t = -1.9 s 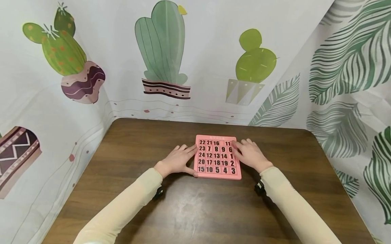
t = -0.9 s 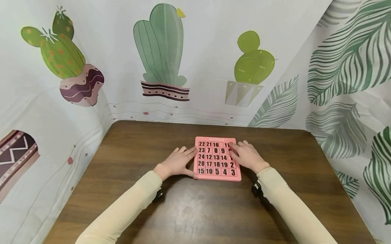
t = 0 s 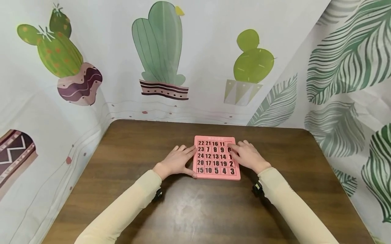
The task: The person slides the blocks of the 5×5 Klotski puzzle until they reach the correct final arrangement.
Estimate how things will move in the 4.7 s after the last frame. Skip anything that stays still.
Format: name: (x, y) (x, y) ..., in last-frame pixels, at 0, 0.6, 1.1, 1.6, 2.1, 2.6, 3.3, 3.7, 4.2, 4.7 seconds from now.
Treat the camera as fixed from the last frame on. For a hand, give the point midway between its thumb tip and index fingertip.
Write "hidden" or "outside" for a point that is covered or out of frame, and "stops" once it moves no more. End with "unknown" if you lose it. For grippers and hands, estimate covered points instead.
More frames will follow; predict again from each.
right hand: (230, 150) (233, 156) (232, 151) (232, 156) (235, 164) (234, 162) (234, 159) (234, 158) (237, 168) (238, 171)

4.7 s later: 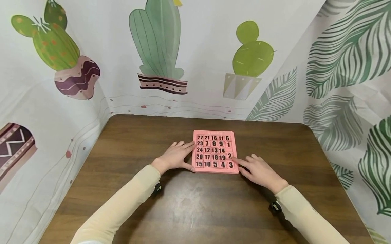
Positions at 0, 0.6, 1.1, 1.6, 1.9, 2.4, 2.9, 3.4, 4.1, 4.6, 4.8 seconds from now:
pink tile number 3: (231, 165) (231, 165) (231, 165) (229, 158) stops
pink tile number 5: (215, 165) (215, 165) (215, 165) (215, 165) (215, 165) (215, 165) (215, 165) (215, 165) (221, 164) stops
right hand: (236, 165) (235, 161) (237, 175) (236, 168) (235, 167) (229, 173) (236, 173) (222, 171) (225, 172) (228, 173) (220, 176)

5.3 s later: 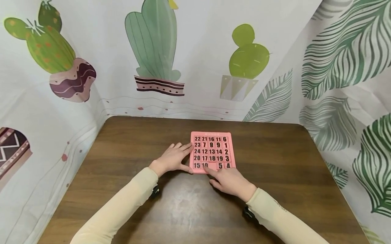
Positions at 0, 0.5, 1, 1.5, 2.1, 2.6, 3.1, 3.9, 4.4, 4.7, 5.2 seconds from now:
pink tile number 15: (197, 165) (197, 165) (197, 165) (197, 166) (205, 165) stops
pink tile number 20: (197, 158) (197, 158) (197, 158) (197, 158) (197, 158) (197, 158) (197, 160) (197, 166) stops
right hand: (208, 175) (215, 176) (215, 174) (201, 174) (207, 174) (203, 166) (201, 166) (202, 164) (201, 155) (201, 157) (201, 161)

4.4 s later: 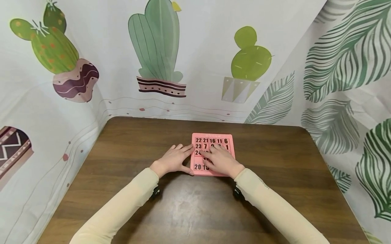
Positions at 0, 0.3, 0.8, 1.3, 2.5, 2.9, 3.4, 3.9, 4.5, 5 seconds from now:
right hand: (202, 157) (202, 158) (202, 163) (203, 155) (202, 157) (202, 146) (201, 144) (201, 149) (205, 146) (208, 145)

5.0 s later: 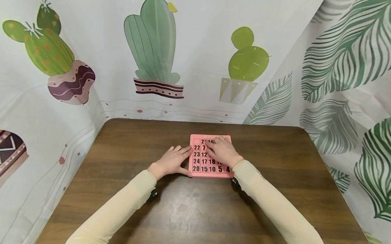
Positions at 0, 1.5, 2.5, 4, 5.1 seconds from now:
right hand: (206, 146) (214, 145) (209, 145) (229, 146) (226, 148)

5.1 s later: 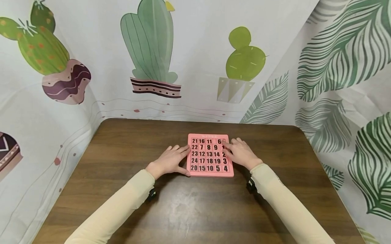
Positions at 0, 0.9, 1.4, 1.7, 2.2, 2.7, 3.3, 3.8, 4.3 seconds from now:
right hand: (223, 147) (225, 151) (227, 152) (226, 150) (225, 147) (229, 160) (228, 159) (227, 155) (231, 169)

